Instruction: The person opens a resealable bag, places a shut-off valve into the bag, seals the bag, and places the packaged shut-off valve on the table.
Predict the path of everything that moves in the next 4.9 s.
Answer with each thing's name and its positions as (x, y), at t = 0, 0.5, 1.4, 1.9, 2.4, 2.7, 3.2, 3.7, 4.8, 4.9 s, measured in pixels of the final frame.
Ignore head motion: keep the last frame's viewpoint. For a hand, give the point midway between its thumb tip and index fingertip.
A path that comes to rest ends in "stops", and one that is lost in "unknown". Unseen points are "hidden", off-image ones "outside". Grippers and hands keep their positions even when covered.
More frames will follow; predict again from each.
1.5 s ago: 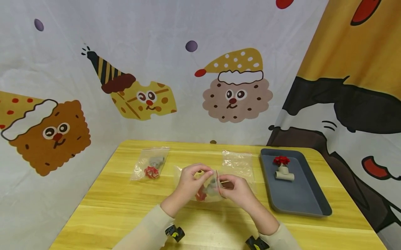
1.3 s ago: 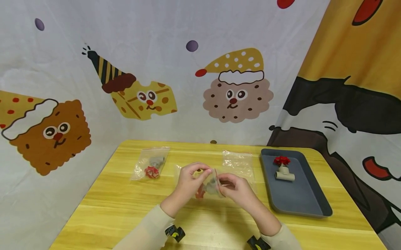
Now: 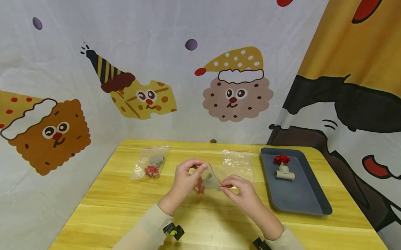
right hand: (221, 190) (224, 186) (226, 183) (224, 182) (218, 174) (214, 171) (212, 171) (211, 171) (214, 174) (214, 175)

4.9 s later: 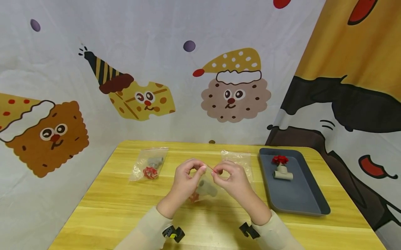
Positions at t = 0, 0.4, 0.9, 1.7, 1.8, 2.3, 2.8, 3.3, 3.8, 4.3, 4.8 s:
left hand: (208, 168) (207, 169) (207, 168) (205, 167) (204, 167) (204, 167) (202, 166) (202, 166) (201, 165) stops
right hand: (213, 175) (214, 177) (215, 178) (216, 179) (216, 180) (218, 182) (220, 183) (221, 184) (223, 184) stops

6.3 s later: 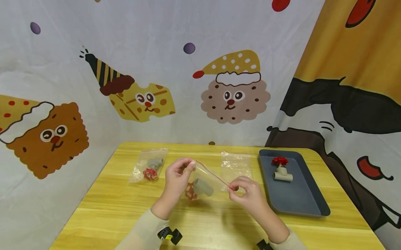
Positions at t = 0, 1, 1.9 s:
right hand: (230, 192) (231, 192) (293, 177)

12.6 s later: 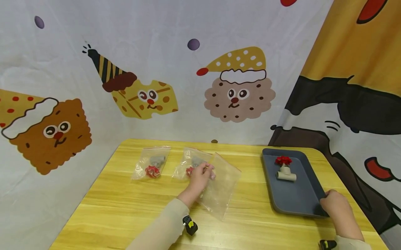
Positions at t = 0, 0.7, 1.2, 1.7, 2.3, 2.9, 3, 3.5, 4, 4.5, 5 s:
empty clear zip bag with red seal: (217, 185) (208, 182) (202, 180) (201, 176) (203, 177) (203, 177) (203, 177) (203, 178) (204, 182) (205, 185) (203, 187)
left hand: (214, 168) (207, 161) (202, 158) (200, 157) (202, 158) (204, 160) (204, 160) (203, 159) (203, 160) (207, 166) (209, 167)

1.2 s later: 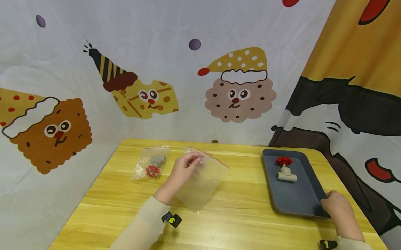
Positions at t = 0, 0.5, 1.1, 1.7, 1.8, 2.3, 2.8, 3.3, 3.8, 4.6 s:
left hand: (203, 158) (201, 157) (203, 158) (204, 160) (205, 160) (204, 159) (203, 160) (207, 166) stops

